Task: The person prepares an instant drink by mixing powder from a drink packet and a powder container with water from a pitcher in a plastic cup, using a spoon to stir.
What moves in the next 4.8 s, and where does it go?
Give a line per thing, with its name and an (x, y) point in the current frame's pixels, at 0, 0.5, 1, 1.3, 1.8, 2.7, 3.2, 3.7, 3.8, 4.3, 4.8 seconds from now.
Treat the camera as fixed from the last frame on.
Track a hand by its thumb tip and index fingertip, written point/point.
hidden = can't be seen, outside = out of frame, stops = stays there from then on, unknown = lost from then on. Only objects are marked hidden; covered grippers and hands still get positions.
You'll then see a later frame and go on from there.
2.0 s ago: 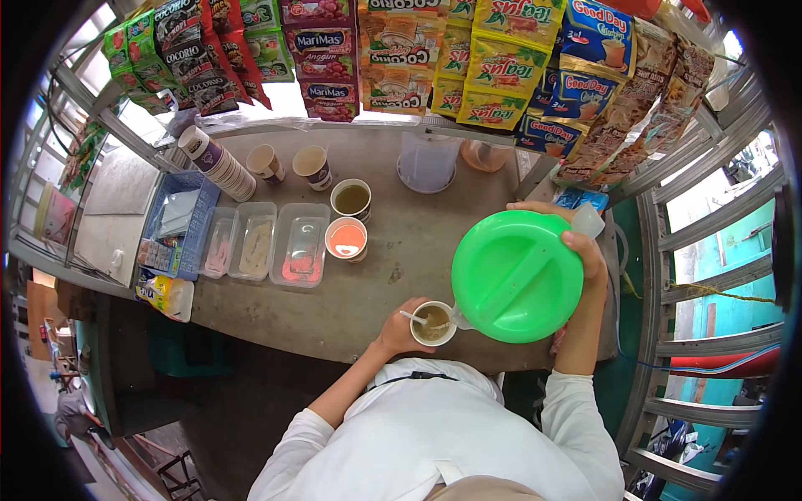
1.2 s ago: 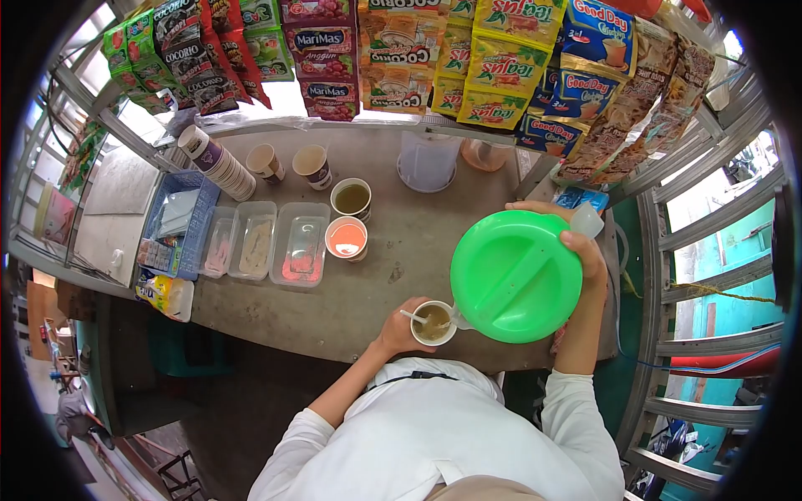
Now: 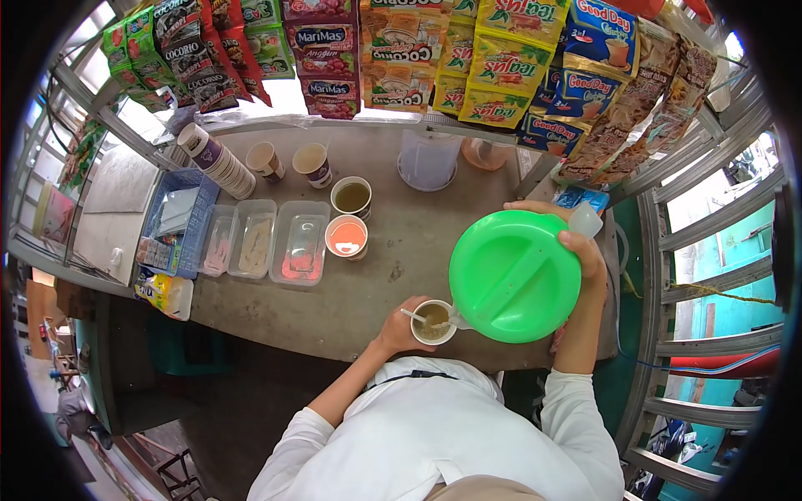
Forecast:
clear pitcher with green lid: (515, 276) (515, 275) (515, 275) (515, 275) (519, 273) (526, 268) (554, 260) (578, 241) stops
paper cup with greenish-brown drink: (434, 322) (434, 322) (434, 322) (434, 322) (434, 322) (434, 322) (434, 322) (433, 317) (431, 315) (428, 308) (430, 305)
left hand: (436, 347)/(433, 303) (436, 347)/(432, 303) (436, 347)/(432, 303) (435, 347)/(432, 302) (436, 348)/(431, 301) (438, 343)/(432, 302) (438, 344)/(433, 304) (437, 334)/(428, 295) (436, 331)/(425, 293) (435, 324)/(418, 288) (435, 324)/(419, 285)

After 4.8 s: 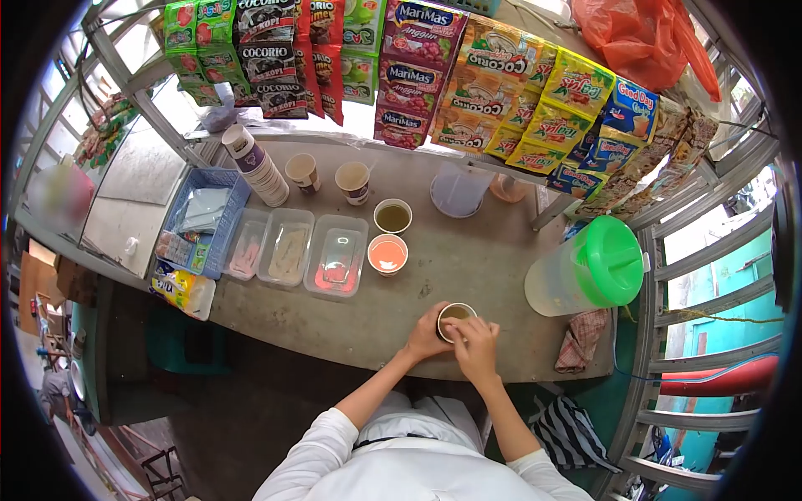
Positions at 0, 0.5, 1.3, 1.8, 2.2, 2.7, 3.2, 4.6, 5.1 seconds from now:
paper cup with greenish-brown drink: (456, 321) (457, 323) (456, 323) (456, 322) (457, 322) (457, 323) (456, 323) (399, 309) (381, 298)
white plastic spoon: (451, 326) (473, 329) (476, 316) (455, 332) (477, 316) (460, 328) (469, 334) (421, 321) (397, 306)
left hand: (459, 338)/(448, 302) (461, 344)/(451, 303) (460, 342)/(450, 304) (461, 340)/(449, 302) (460, 339)/(451, 303) (462, 340)/(450, 302) (464, 340)/(451, 303) (418, 321)/(387, 295) (401, 308)/(366, 287)
right hand: (448, 329)/(448, 321) (476, 338)/(474, 338) (489, 337)/(487, 331) (469, 354)/(464, 346) (489, 331)/(486, 324) (473, 345)/(468, 339) (480, 336)/(478, 336) (449, 334)/(440, 331) (424, 316)/(416, 315)

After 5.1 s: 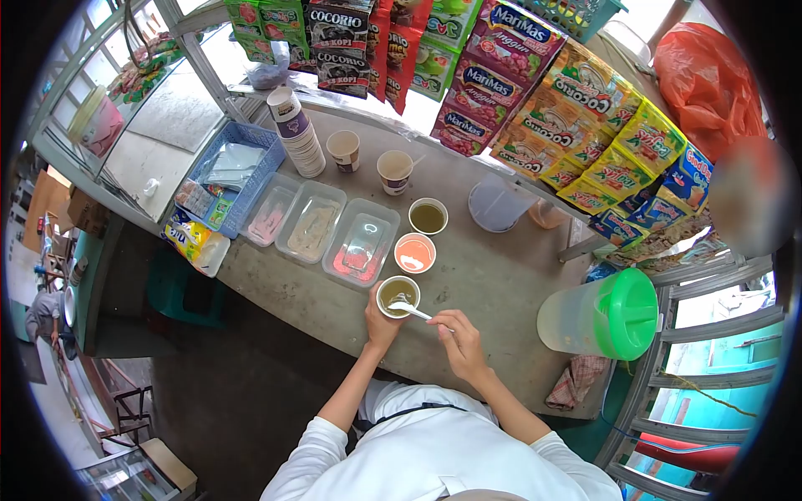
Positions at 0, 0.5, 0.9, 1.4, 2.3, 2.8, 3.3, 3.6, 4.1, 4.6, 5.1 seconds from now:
white plastic spoon: (415, 312) (411, 307) (414, 312) (418, 313) (435, 311) (461, 246) (444, 221) (438, 213) (445, 215) (571, 407) (578, 402)
left hand: (415, 310)/(385, 282) (420, 304)/(383, 278) (422, 303)/(383, 281) (414, 319)/(375, 294) (396, 339)/(384, 322) (398, 338)/(383, 322) (393, 336)/(377, 323) (380, 335)/(374, 324) (316, 298)/(318, 292) (440, 384)/(447, 373) (558, 400)/(561, 375)
right hand: (440, 328)/(432, 324) (438, 324)/(430, 320) (438, 335)/(431, 329) (445, 340)/(439, 331) (463, 340)/(456, 331) (502, 267)/(487, 259) (473, 236)/(465, 229) (483, 223)/(467, 219) (483, 245)/(470, 239) (570, 441)/(571, 427) (587, 426)/(581, 419)

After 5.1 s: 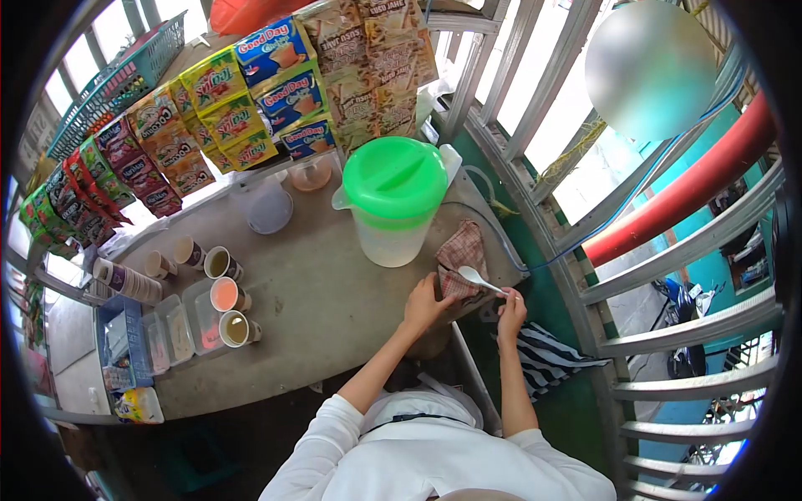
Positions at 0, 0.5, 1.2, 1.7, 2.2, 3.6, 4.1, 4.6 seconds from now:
white plastic spoon: (481, 281) (458, 282) (476, 293) (422, 299) (235, 285) (196, 299) (186, 301) (186, 301)
left hand: (451, 297)/(434, 276) (449, 284)/(449, 281) (445, 285)/(446, 282) (339, 342)/(350, 349) (215, 399)/(218, 398) (190, 398)/(193, 397) (192, 394)/(195, 393) (217, 415)/(215, 389)
right hand: (514, 290)/(503, 290) (470, 320)/(469, 303) (513, 309)/(502, 303) (468, 298)/(453, 297) (264, 280)/(258, 283) (207, 289)/(203, 285) (169, 354)/(159, 343) (212, 451)/(194, 439)

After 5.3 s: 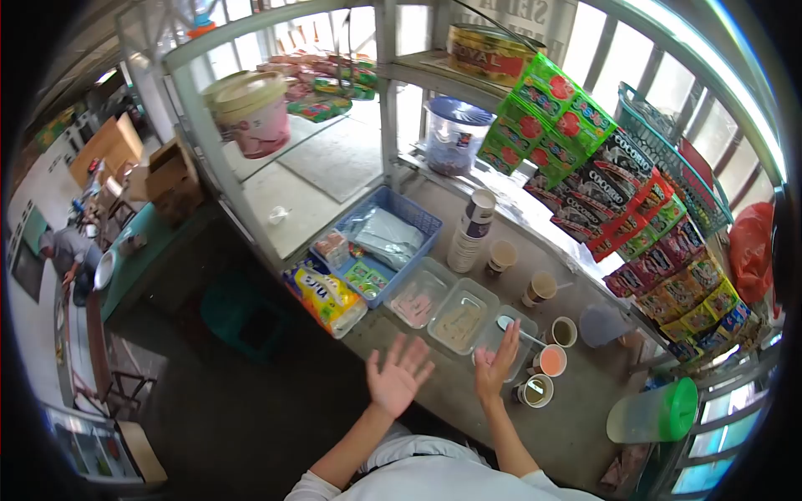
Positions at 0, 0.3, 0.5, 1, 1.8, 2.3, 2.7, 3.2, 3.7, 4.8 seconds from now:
empty printed paper cup: (480, 209) (480, 209) (480, 209) (480, 209) (483, 209) (486, 212) (487, 213) (486, 213) (483, 215) (394, 343)
left hand: (374, 351)/(405, 335) (386, 303)/(398, 294) (433, 281)/(436, 271) (462, 263)/(460, 240) (463, 260)/(460, 240) (476, 248)/(460, 218) (479, 249)/(465, 213) (480, 247)/(466, 215) (479, 255)/(466, 227) (421, 357)/(398, 315)
right hand: (472, 351)/(502, 323) (471, 301)/(501, 268) (473, 266)/(505, 234) (467, 219)/(503, 192) (469, 218)/(499, 194) (470, 216)/(498, 200) (469, 217)/(493, 205) (470, 218)/(492, 205) (463, 219)/(493, 198) (421, 343)/(412, 335)

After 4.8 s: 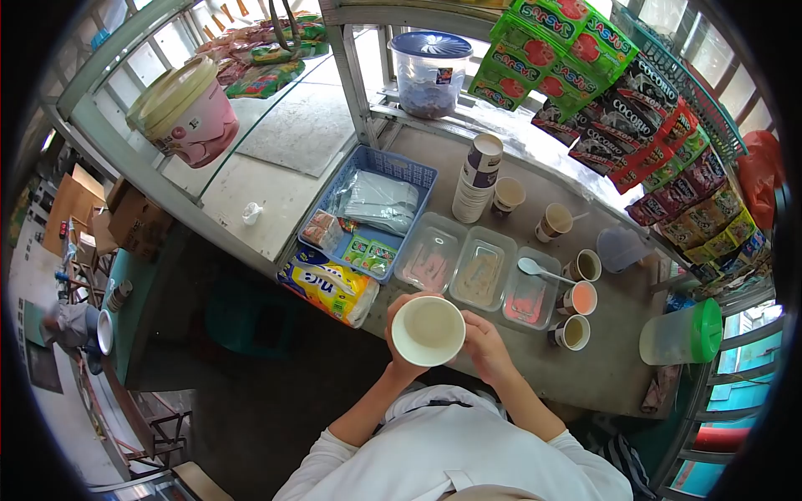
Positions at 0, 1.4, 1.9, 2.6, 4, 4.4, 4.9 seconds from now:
white plastic spoon: (543, 272) (543, 272) (543, 272) (548, 271) (537, 279) (551, 309) (534, 320)
empty printed paper cup: (427, 331) (461, 335) (462, 339) (485, 348) (503, 360) (505, 347) (496, 331)
left hand: (463, 342)/(426, 302) (461, 349)/(449, 301) (460, 358)/(454, 306) (499, 367)/(480, 324) (515, 377)/(497, 341) (513, 367)/(500, 328) (499, 351)/(494, 310)
right hand: (458, 324)/(443, 315) (438, 369)/(438, 349) (449, 363)/(456, 329) (560, 285)/(567, 277) (540, 285)/(541, 279) (553, 325)/(552, 318) (545, 340)/(541, 333)

